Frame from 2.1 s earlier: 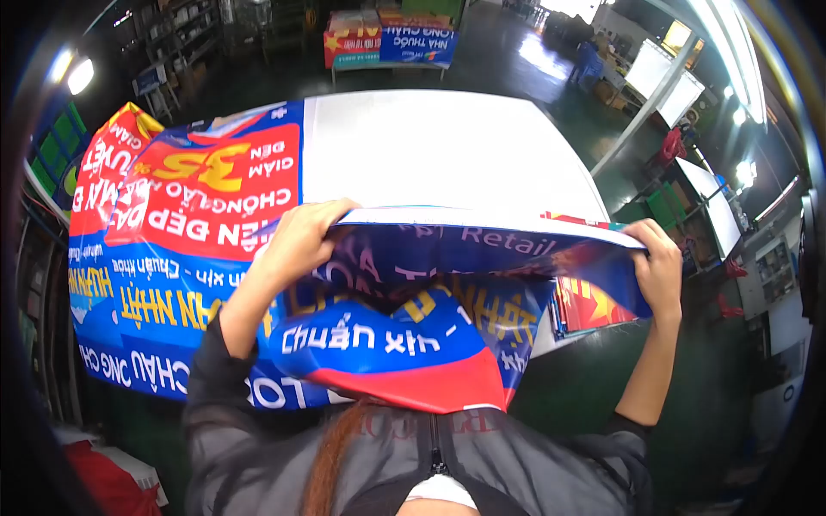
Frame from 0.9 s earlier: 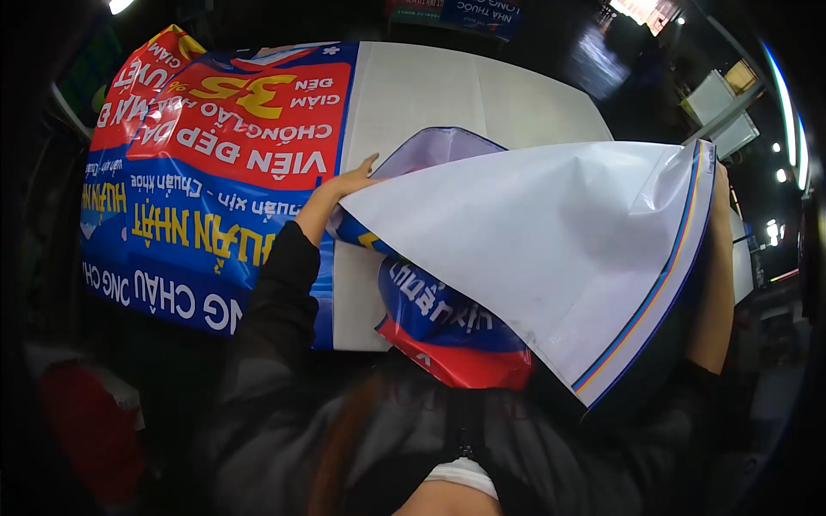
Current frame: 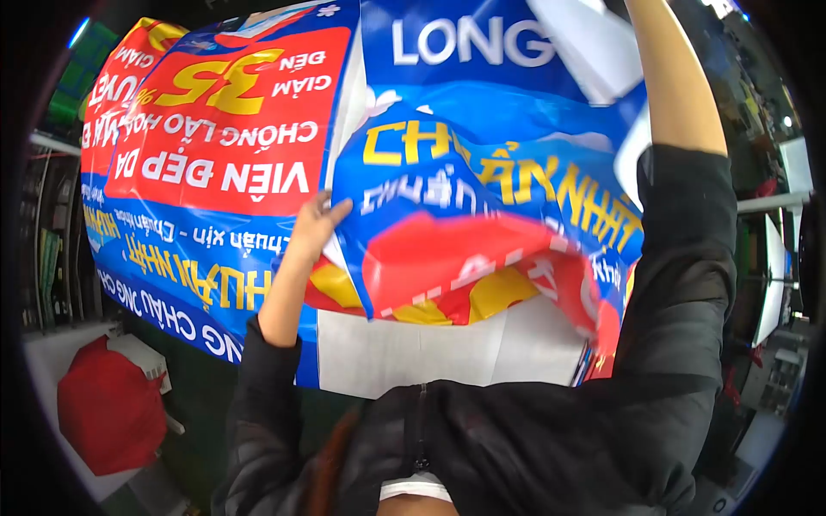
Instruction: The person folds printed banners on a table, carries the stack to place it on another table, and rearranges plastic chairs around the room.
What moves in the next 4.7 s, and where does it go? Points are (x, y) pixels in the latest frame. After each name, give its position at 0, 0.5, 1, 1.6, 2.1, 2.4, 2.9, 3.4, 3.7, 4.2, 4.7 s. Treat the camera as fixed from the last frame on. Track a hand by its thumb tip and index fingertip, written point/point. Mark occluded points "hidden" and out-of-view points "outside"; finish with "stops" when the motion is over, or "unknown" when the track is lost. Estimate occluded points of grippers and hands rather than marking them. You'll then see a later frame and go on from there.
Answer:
red and blue 20% pharmacy banner: (501, 279) (501, 229) (495, 187) (483, 140) (499, 127) (583, 92) (513, 175) (522, 168) (643, 1) (504, 177) (493, 280)

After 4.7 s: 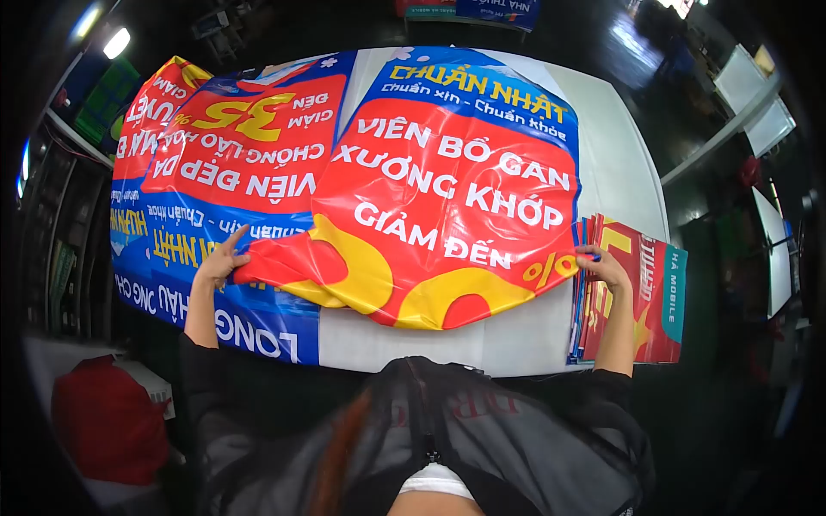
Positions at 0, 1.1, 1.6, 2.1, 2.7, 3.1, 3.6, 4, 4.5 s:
red and blue 20% pharmacy banner: (445, 193) (392, 199) (405, 164) (434, 152) (447, 163) (373, 222) (310, 289) (269, 294) (276, 269)
left hand: (247, 259)/(243, 223) (396, 208)/(385, 191) (399, 206)/(389, 189) (400, 205)/(390, 188) (399, 206)/(388, 191) (407, 218)/(406, 201) (221, 336)/(216, 327) (185, 295)/(175, 280) (183, 269)/(178, 261)
right hand: (579, 256)/(580, 255) (479, 162)/(479, 161) (472, 96)/(476, 95) (584, 100)/(584, 107) (509, 188)/(521, 170) (500, 202)/(515, 181) (325, 423)/(329, 393) (326, 419)/(340, 403) (378, 407)/(390, 413)

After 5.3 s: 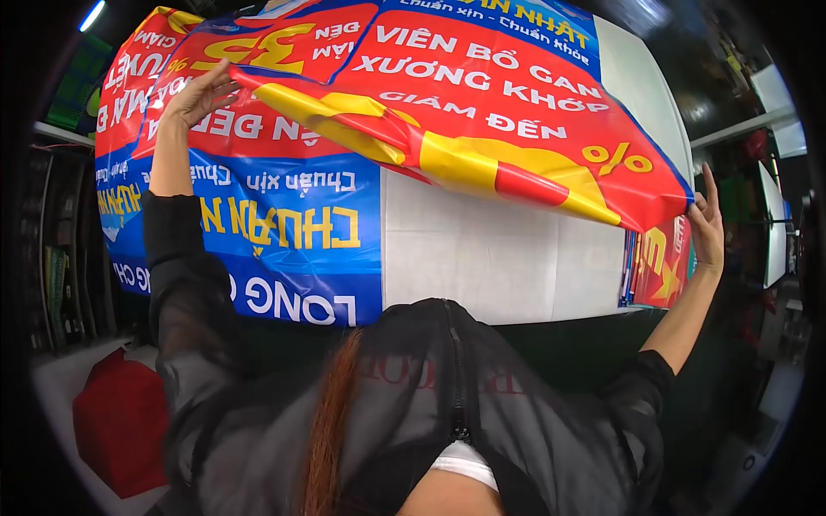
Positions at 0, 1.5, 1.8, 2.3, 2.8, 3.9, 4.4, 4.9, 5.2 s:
red and blue 20% pharmacy banner: (478, 103) (416, 83) (415, 111) (434, 147) (443, 189) (450, 216) (452, 247) (461, 234) (467, 202)
left hand: (232, 60)/(238, 76) (147, 66)/(152, 52) (185, 223)/(175, 213) (239, 286)/(240, 257) (261, 325)/(267, 322) (321, 380)/(319, 375) (333, 385)/(322, 380) (360, 340)/(337, 336) (378, 317)/(345, 301)
right hand: (692, 204)/(699, 169) (541, 220)/(539, 219) (575, 243)/(570, 241) (644, 283)/(645, 260) (635, 304)/(638, 280) (588, 371)/(588, 364) (577, 378)/(583, 372) (577, 337)/(578, 333) (576, 307)/(573, 303)

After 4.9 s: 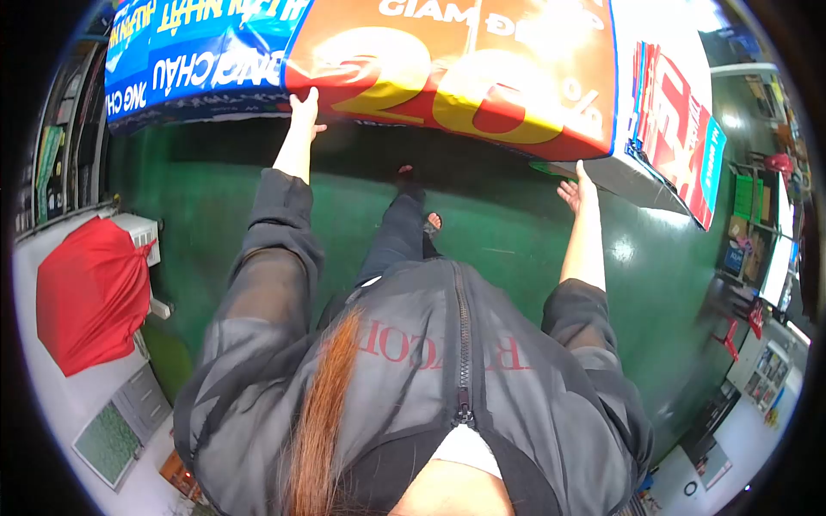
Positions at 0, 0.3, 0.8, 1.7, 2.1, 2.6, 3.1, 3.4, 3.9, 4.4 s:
red and blue 20% pharmacy banner: (458, 58) (470, 34) outside stops
red and teal phone sale banner: (681, 135) (681, 135) (681, 135) (685, 137) (699, 147) (680, 115) outside outside outside outside
stack of folded banners: (671, 135) (671, 135) (671, 135) (674, 138) (689, 144) (671, 112) outside outside (398, 12) (411, 6)
left hand: (316, 86)/(295, 96) (346, 87)/(315, 67) (605, 64)/(599, 69) (674, 106)/(654, 85) (731, 124)/(723, 105) (719, 74)/(697, 40) outside outside (282, 24)/(276, 26) outside
right hand: (578, 161)/(579, 175) (578, 120)/(574, 131) (662, 200)/(658, 207) (700, 222)/(681, 220) (707, 217)/(686, 194) (705, 186)/(699, 178) (613, 11)/(606, 8) (499, 25)/(491, 24) (550, 19)/(539, 20) outside

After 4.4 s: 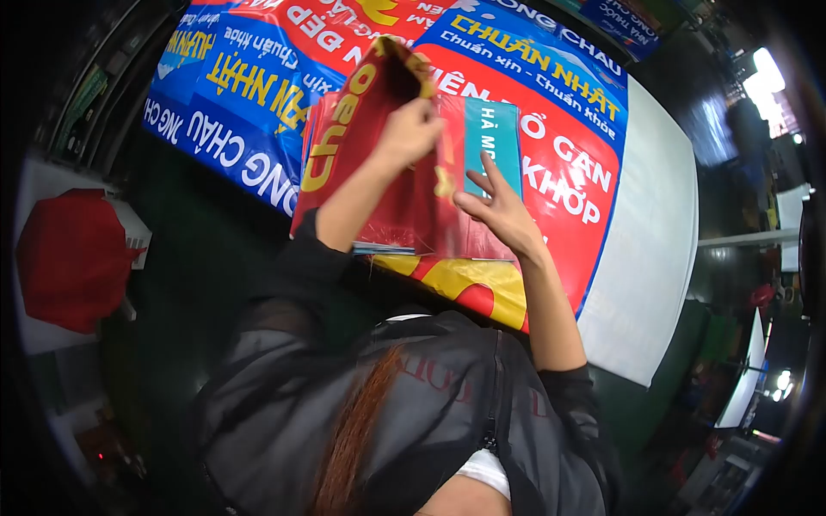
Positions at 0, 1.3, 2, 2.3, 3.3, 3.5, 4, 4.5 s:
red and teal phone sale banner: (407, 161) (713, 284) (600, 286) (618, 291) (604, 269) (611, 271) (614, 277) (642, 284)
left hand: (437, 122)/(432, 121) (731, 196)/(731, 189) (540, 309)/(550, 306) (551, 327)/(557, 315) (616, 309)/(626, 289) (612, 309)/(620, 287) (622, 307)/(617, 284) (675, 315)/(673, 294)
right hand: (460, 194)/(484, 162) (748, 339)/(752, 338) (613, 392)/(611, 387) (651, 295)/(648, 291) (644, 230)/(646, 226) (654, 233)/(657, 232) (648, 296)/(649, 293) (713, 281)/(711, 268)

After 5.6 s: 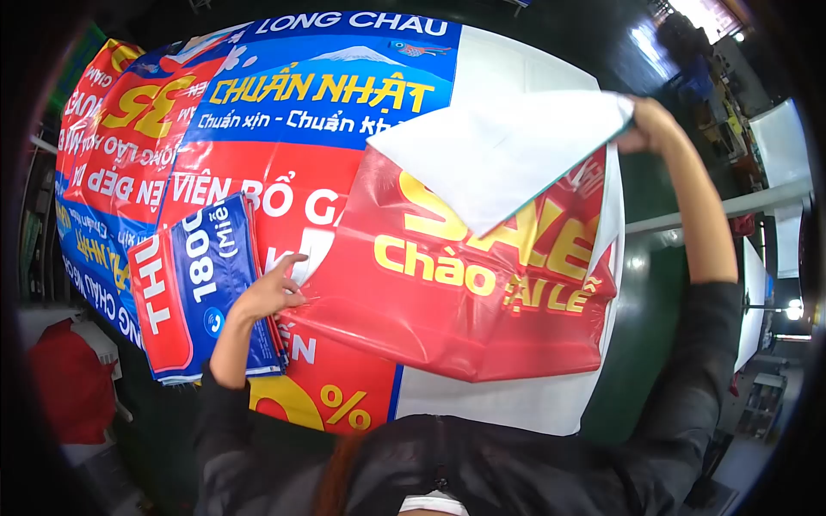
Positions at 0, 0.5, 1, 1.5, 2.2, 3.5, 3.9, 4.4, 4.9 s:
red and teal phone sale banner: (471, 245) (528, 157) (518, 161) (567, 100) (532, 163) (509, 222) (483, 261) (673, 298) (492, 259)
left hand: (305, 302)/(300, 260) (341, 150)/(301, 128) (362, 198)/(330, 191) (345, 18)/(352, 23) (348, 107)/(355, 111) (292, 335)/(294, 320) (297, 367)/(303, 359) (137, 188)/(174, 131) (313, 341)/(317, 332)
right hand: (621, 101)/(608, 100) (654, 103)/(679, 88) (612, 260)/(604, 265) (698, 130)/(691, 126) (604, 269)/(606, 261) (574, 378)/(573, 370) (544, 406)/(544, 399) (752, 330)/(758, 308) (565, 384)/(562, 379)

